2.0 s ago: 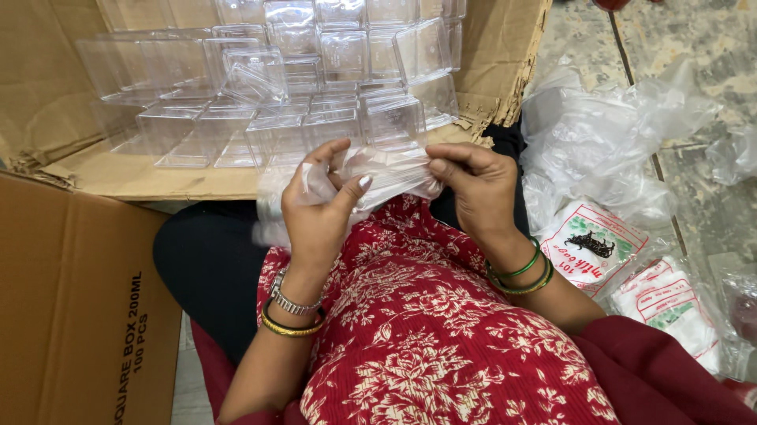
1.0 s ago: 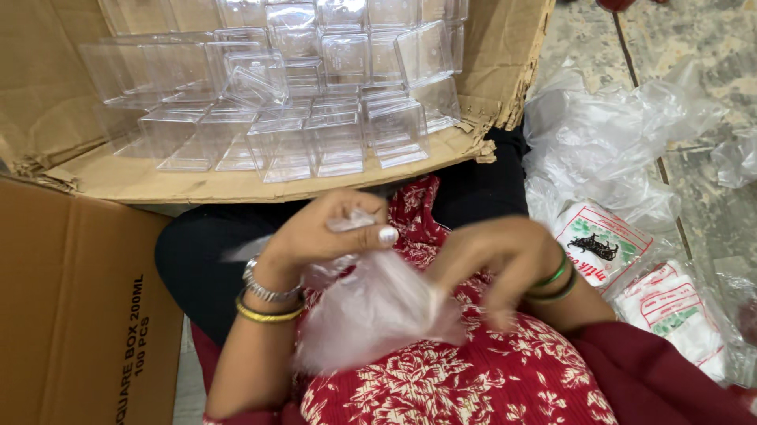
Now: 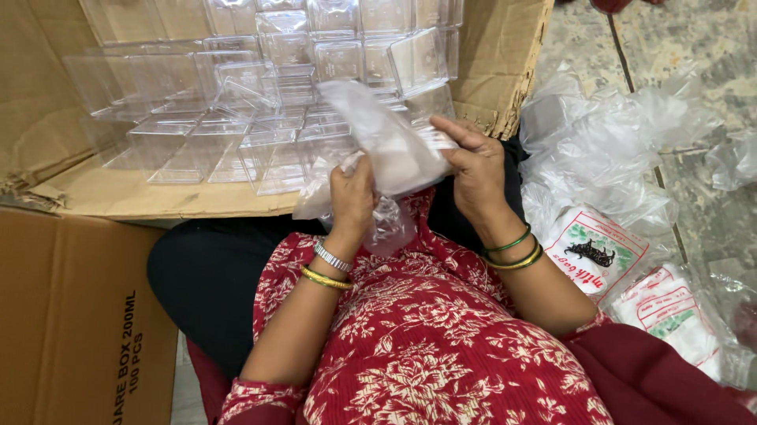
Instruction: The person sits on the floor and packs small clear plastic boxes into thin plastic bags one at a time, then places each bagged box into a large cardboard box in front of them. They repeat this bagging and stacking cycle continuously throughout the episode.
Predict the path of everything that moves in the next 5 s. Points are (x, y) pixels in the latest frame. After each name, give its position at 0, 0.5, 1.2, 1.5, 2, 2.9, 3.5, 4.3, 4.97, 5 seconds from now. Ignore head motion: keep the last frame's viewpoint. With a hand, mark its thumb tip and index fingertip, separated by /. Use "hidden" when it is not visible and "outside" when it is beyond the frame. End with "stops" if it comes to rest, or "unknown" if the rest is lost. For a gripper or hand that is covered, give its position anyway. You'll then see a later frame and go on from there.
thin clear plastic bag: (384, 139) (426, 224) (589, 159) (617, 116) (620, 122) stops
thin clear plastic bag: hidden hidden hidden hidden (384, 212) (374, 192) (356, 175) (357, 180) (426, 231) (427, 237)
thin clear plastic bag: (361, 213) (360, 238) (390, 233) (390, 241) (379, 258) (366, 253) (361, 241) (356, 249) (367, 256) (367, 258)
small clear plastic box: (408, 156) (428, 221) (581, 169) (605, 128) (608, 137) hidden hidden hidden hidden hidden
small clear plastic box: (331, 150) (331, 150) (331, 150) (331, 150) (331, 150) (331, 150) (345, 152) (355, 168) (423, 229) (426, 235)
left hand: (369, 154)/(374, 165) (376, 163)/(378, 169) (367, 164)/(383, 160) (374, 166)/(379, 160) (358, 168)/(374, 155) (343, 187)/(338, 189) (329, 162)/(320, 160) (328, 156)/(328, 151) (383, 176)/(382, 202) (389, 178)/(389, 203)
right hand: (443, 157)/(431, 123) (430, 199)/(415, 194) (621, 149)/(635, 148) (603, 127)/(633, 116) (409, 176)/(410, 173) (421, 124)/(418, 130) (388, 151)/(364, 129) (389, 145)/(377, 129) (421, 184)/(399, 187) (426, 194)/(402, 198)

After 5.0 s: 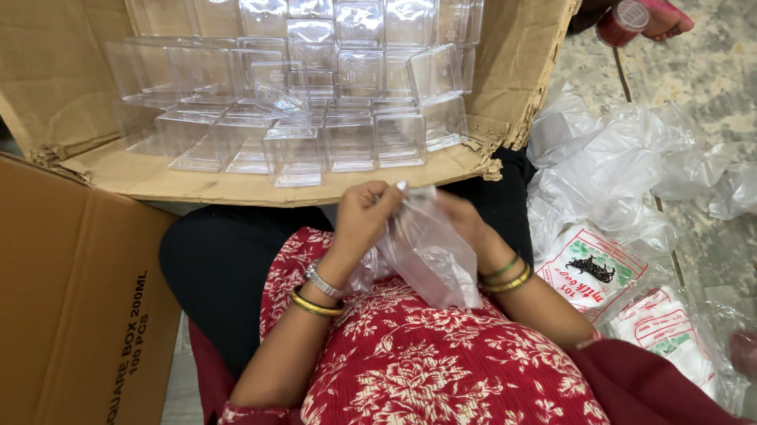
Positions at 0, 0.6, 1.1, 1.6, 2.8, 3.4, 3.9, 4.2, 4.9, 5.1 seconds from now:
thin clear plastic bag: (431, 246) (598, 179) (608, 146) (604, 152) stops
thin clear plastic bag: (369, 264) (380, 252) (379, 248) (384, 234) (352, 218) (321, 166) (337, 157) (338, 195) (430, 268) (484, 245)
small clear plastic box: (431, 242) (596, 184) (602, 152) (603, 156) hidden hidden hidden hidden hidden hidden
small clear plastic box: (295, 155) (295, 155) (295, 155) (295, 155) (295, 155) (305, 160) (343, 169) (348, 191) (436, 272) (494, 256)
left hand: (397, 187)/(394, 211) (383, 193)/(387, 178) (385, 215)/(376, 171) (396, 202)/(374, 155) (314, 177)/(311, 187) (291, 167)/(277, 155) (312, 172)/(319, 179) (323, 176)/(327, 168) (396, 189)/(388, 209) (371, 176)/(365, 182)
right hand: (431, 206)/(407, 208) (608, 193)/(632, 202) (579, 160)/(632, 153) (394, 191)/(391, 186) (383, 155)/(392, 146) (352, 166)/(337, 143) (379, 158)/(362, 144) (394, 170)/(367, 162) (443, 218)/(400, 232) (500, 201)/(471, 194)

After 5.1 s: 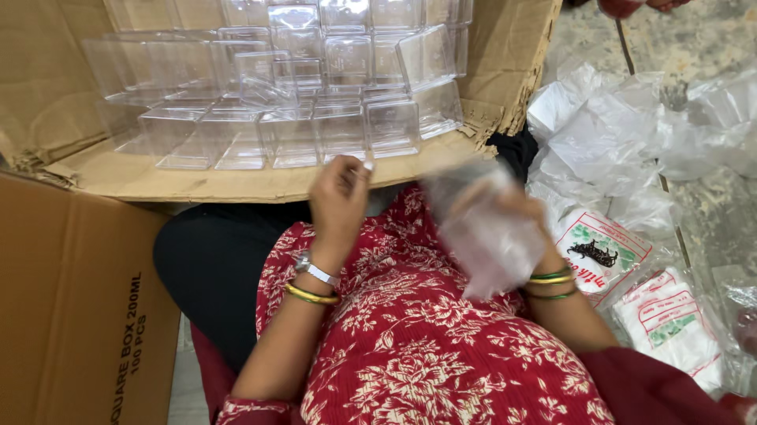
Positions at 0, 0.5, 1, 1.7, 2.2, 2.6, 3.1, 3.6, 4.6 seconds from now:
thin clear plastic bag: (485, 230) (574, 188) (582, 160) hidden hidden hidden hidden hidden hidden
small clear plastic box: (492, 242) (570, 191) (579, 160) hidden hidden hidden hidden hidden hidden
packet of bags with cow print: (594, 253) (594, 253) (594, 253) (594, 253) (584, 273) (571, 245) (572, 216) (557, 215) (593, 212)
heap of bagged clear boxes: (606, 142) (606, 142) (615, 143) (617, 115) stops
left hand: (367, 165)/(361, 172) (336, 183)/(330, 181) (321, 194)/(317, 191) (329, 188)/(325, 185) (338, 179)/(333, 177) (338, 171)/(333, 169) (318, 177)/(313, 176) (297, 180)/(296, 178) (290, 180)/(292, 180)
right hand: (500, 185)/(470, 180) (579, 188)/(624, 204) (572, 144)/(637, 153) (546, 161)/(578, 143) (574, 276)/(600, 275) (532, 244)/(578, 217) (545, 217)/(565, 192) (515, 242)/(560, 232) (532, 243)/(565, 222)

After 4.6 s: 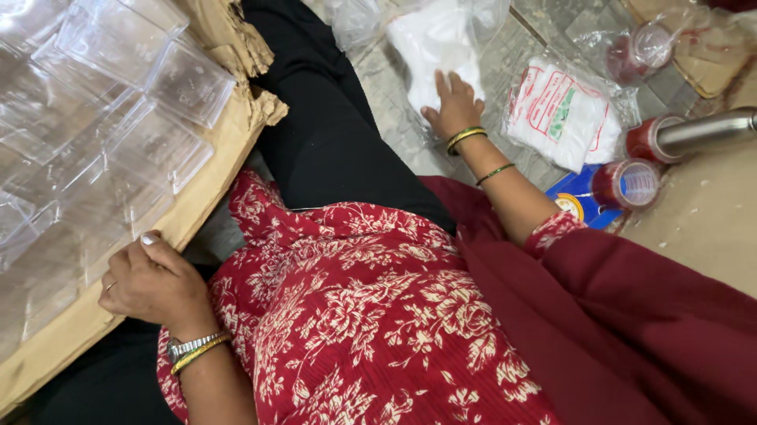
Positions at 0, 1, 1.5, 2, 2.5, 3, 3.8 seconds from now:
packet of bags with cow print: (435, 53) (397, 90) (396, 91) (352, 77) (339, 100) (343, 98) (348, 96)
bunch of flat white plastic bags: hidden hidden hidden (398, 112) (454, 121) (261, 175) (131, 227)
left hand: (151, 246)/(157, 242) (152, 248)/(160, 245) (155, 247)/(140, 232) (409, 145)/(389, 64) (391, 138)/(329, 50) (270, 210)/(190, 174) (63, 242)/(84, 201)
right hand: (423, 112)/(434, 72) (423, 92)/(417, 64) (410, 94)/(418, 83) (401, 130)/(406, 116) (499, 26)/(503, 31) (246, 85)/(235, 87) (394, 89)/(392, 31)

